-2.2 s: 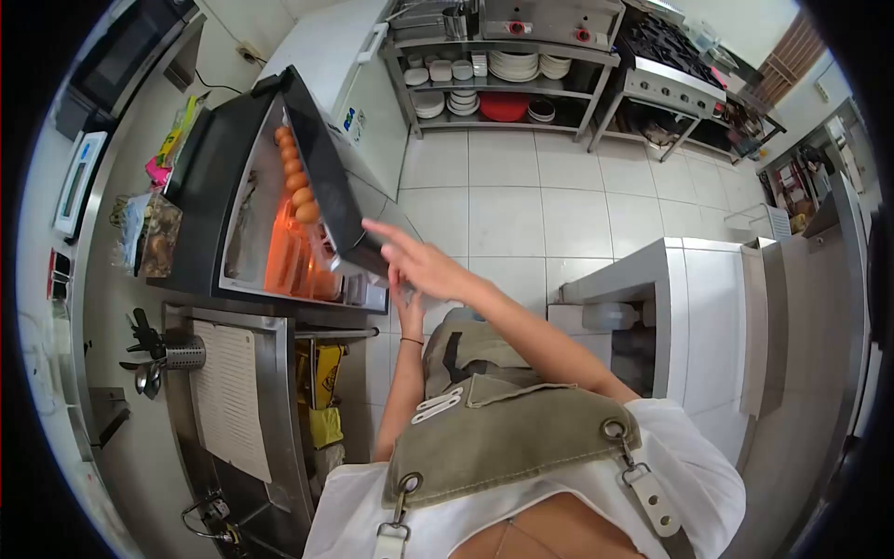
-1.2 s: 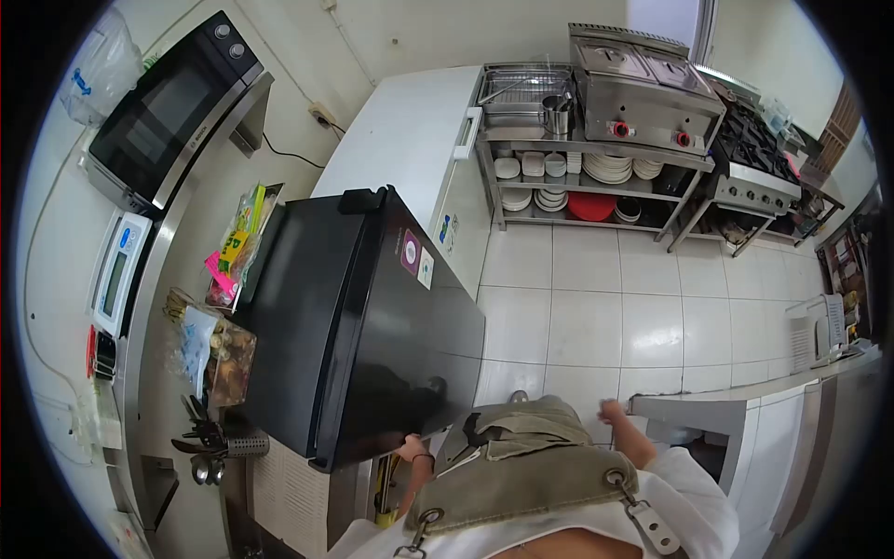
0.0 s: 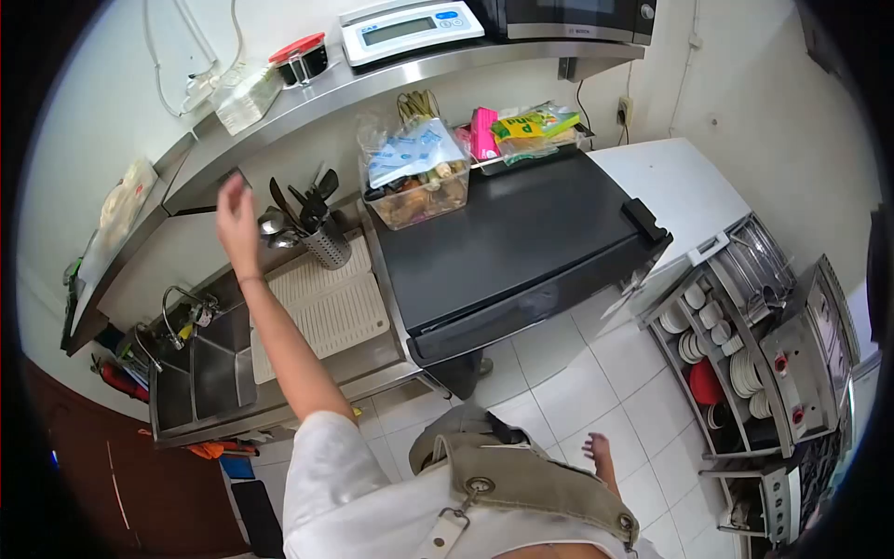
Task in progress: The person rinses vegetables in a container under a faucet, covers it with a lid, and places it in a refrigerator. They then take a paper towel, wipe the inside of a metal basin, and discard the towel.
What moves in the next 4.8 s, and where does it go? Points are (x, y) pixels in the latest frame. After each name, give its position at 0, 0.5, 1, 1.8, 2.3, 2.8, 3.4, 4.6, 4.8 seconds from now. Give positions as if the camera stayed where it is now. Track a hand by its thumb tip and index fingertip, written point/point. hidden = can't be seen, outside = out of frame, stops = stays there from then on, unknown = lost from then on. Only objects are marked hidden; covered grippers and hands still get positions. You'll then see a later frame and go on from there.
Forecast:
white paper towel: hidden hidden hidden hidden (240, 84) (208, 19) (785, 372) hidden hidden
left hand: (247, 191)/(240, 179) (229, 94)/(231, 88) (241, 92)/(236, 92) (250, 85)/(244, 86) (233, 76)/(229, 81) (174, 39)/(174, 39) (750, 455)/(752, 451) (789, 522)/(784, 527) unknown
right hand: (591, 435)/(587, 434) (585, 491)/(582, 489) (583, 482)/(582, 481) (569, 499)/(574, 493) (573, 494)/(576, 489) (578, 497)/(580, 497) (774, 454)/(781, 416) unknown

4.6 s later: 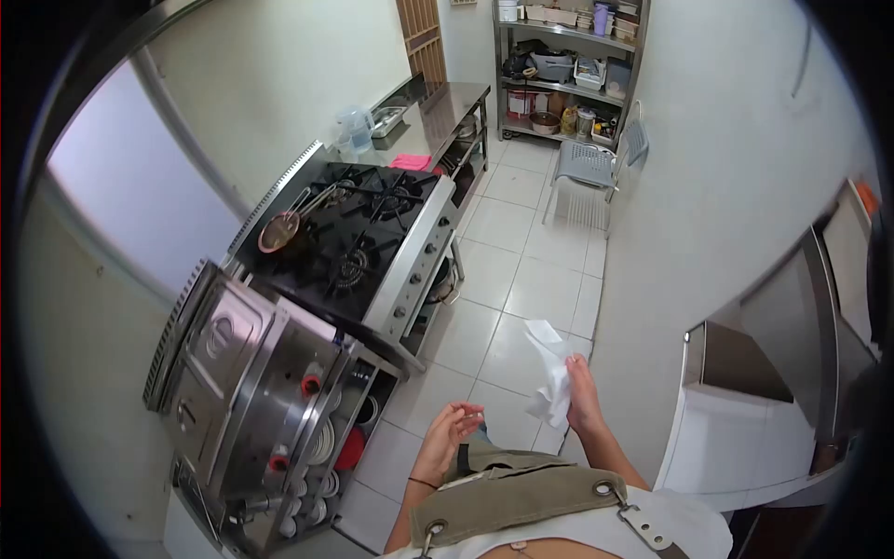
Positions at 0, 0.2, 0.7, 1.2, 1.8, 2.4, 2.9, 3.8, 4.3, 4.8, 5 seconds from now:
white paper towel: (550, 370) (510, 264) (530, 147) (501, 100) (495, 84) (500, 67) (509, 101) (515, 84) (524, 86) (533, 77) (530, 81)
left hand: (462, 411)/(470, 407) (469, 302)/(477, 302) (509, 144)/(527, 155) (488, 101)/(504, 97) (526, 105)/(530, 108) (524, 95)/(527, 99) (511, 109)/(515, 112) (514, 88)/(520, 91) (521, 92)/(525, 93) (532, 76)/(541, 78) (526, 80)/(536, 82)
right hand: (570, 360)/(562, 360) (532, 283)/(528, 279) (526, 155)/(528, 145) (498, 108)/(495, 98) (491, 85)/(489, 84) (504, 70)/(496, 64) (516, 94)/(507, 88) (520, 81)/(518, 78) (524, 77)/(528, 77) (533, 77)/(532, 76) (533, 80)/(531, 78)

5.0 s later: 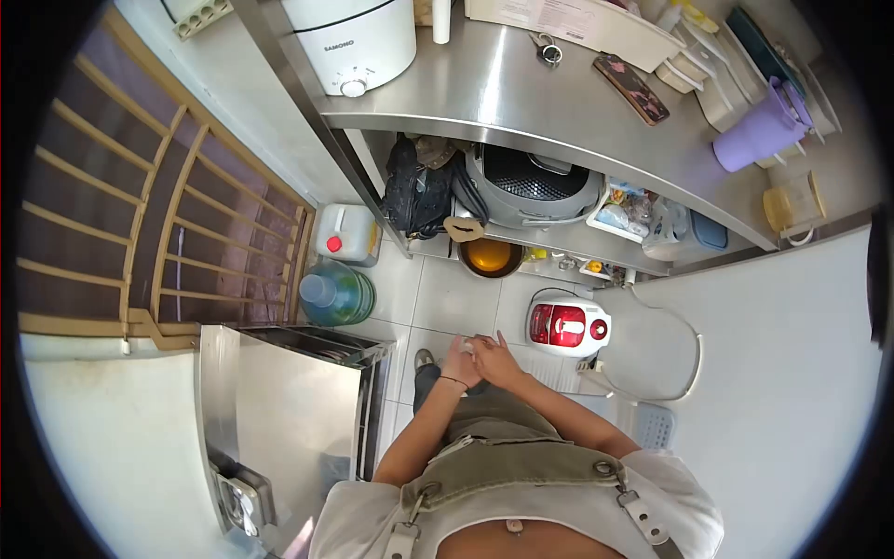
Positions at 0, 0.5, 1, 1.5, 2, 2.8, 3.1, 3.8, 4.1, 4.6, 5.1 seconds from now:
large steel pot of oil: (489, 254) (489, 254) (489, 254) (489, 257) (493, 259) (488, 291) (493, 316) (428, 435) (398, 536) outside outside
left hand: (456, 334)/(486, 338) (423, 353)/(433, 357) (433, 324)/(433, 320) (467, 259)/(464, 254) (455, 244)/(452, 241) (450, 286)/(448, 290) (446, 316)/(445, 319) (383, 480)/(389, 473) outside outside outside
right hand: (477, 354)/(470, 336) (479, 359)/(471, 356) (515, 322)/(506, 318) (524, 272)/(523, 274) (530, 255)/(523, 257) (530, 291)/(526, 303) (545, 314)/(541, 329) (488, 384)/(480, 397) (409, 491)/(408, 493) outside outside

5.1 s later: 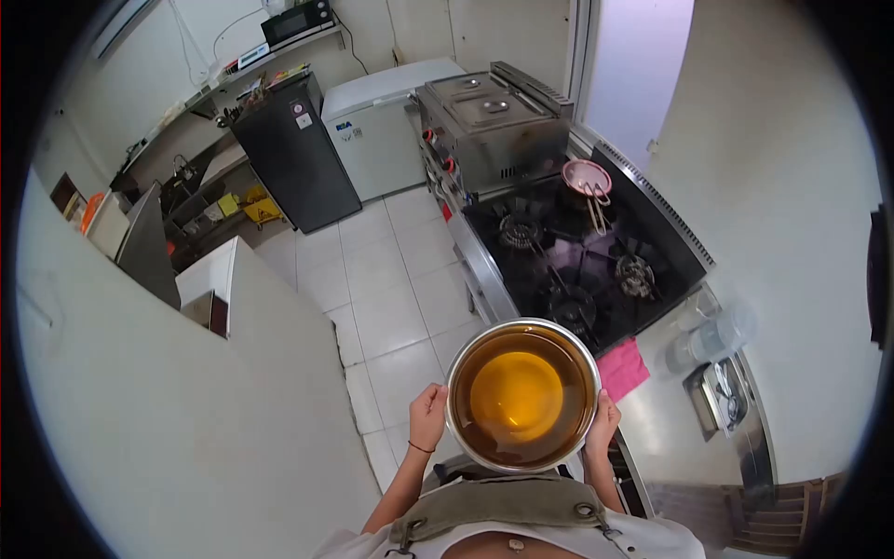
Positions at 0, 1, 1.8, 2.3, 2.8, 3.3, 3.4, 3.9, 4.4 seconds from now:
large steel pot of oil: (522, 395) (489, 219) (515, 207) (518, 197) stops
rectangular steel lid: (492, 108) (492, 108) (492, 108) (492, 108) (492, 108) (491, 106) (498, 111) (505, 121) (469, 81)
left hand: (442, 388)/(449, 399) (445, 192)/(448, 199) (478, 184)/(476, 192) (467, 178)/(466, 188) (392, 163)/(389, 176) (350, 142)/(351, 151) (355, 142)/(354, 150) (388, 112)/(388, 117) (416, 71)/(416, 75)
right hand: (607, 393)/(587, 405) (545, 243)/(530, 256) (562, 223)/(550, 237) (578, 181)/(572, 189) (476, 122)/(476, 118) (495, 104)/(505, 104) (500, 110)/(510, 110) (508, 120)/(509, 123) (470, 79)/(474, 80)

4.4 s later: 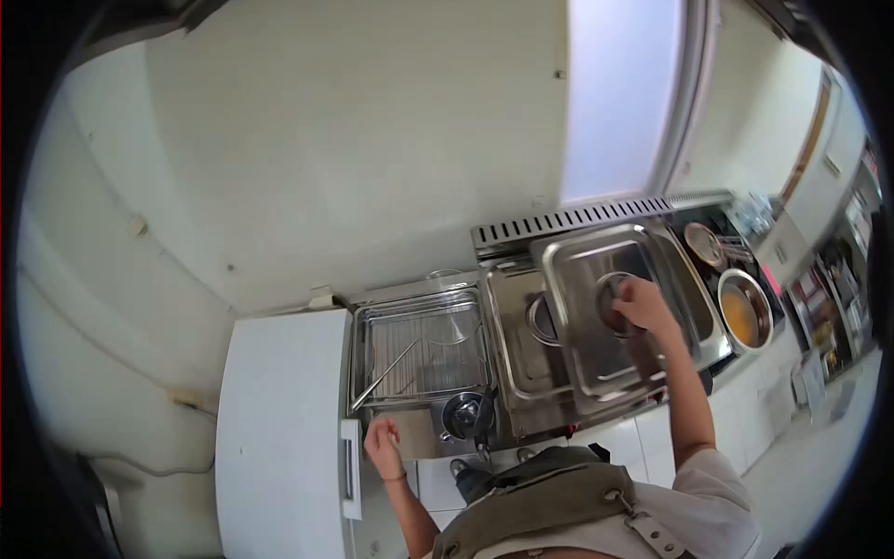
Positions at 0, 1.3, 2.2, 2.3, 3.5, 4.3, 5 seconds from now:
rectangular steel lid: (615, 307) (550, 317) (538, 331) (532, 338) (491, 256) (376, 250) (376, 266)
rectangular steel lid: (528, 324) (538, 334) (538, 338) (533, 343) (508, 255) (388, 250) (384, 264)
left hand: (381, 419)/(392, 422) (507, 368)/(496, 360) (486, 390)/(480, 386) (474, 394)/(470, 391) (416, 393)/(426, 401) (416, 407)/(425, 415) (419, 411)/(425, 421)
right hand: (617, 302)/(626, 295) (549, 313)/(561, 310) (592, 323)/(608, 330) (588, 329)/(605, 336) (563, 297)/(571, 272) (436, 257)/(440, 254) (408, 249)/(408, 243)

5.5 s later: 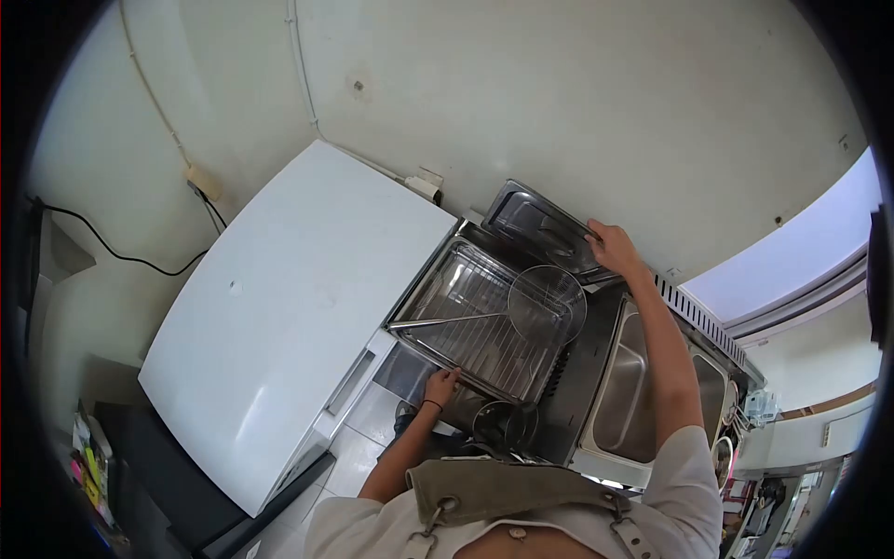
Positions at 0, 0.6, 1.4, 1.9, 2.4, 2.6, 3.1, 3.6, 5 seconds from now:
rectangular steel lid: (546, 232) (548, 230) (559, 221) (552, 228) (538, 233) (534, 239) (533, 239) (545, 245) (564, 252)
rectangular steel lid: (545, 232) (547, 230) (559, 221) (552, 228) (538, 231) (534, 236) (533, 236) (546, 241) (567, 247)
steel tray with wire rack: (482, 321) (483, 317) (481, 319) (480, 319) (479, 320) (481, 320) (484, 318) (488, 317) (514, 333)
left hand: (459, 368)/(455, 379) (458, 369)/(455, 383) (458, 369)/(454, 382) (459, 369)/(453, 382) (459, 369)/(455, 383) (459, 369)/(453, 383) (461, 366)/(454, 379) (462, 361)/(454, 374) (508, 349)/(499, 361)
right hand: (590, 237)/(595, 230) (581, 225)/(587, 218) (594, 209)/(602, 201) (588, 214)/(595, 207) (573, 226)/(583, 221) (566, 234)/(574, 228) (566, 236)/(572, 224) (583, 248)/(589, 221) (657, 519)/(668, 513)

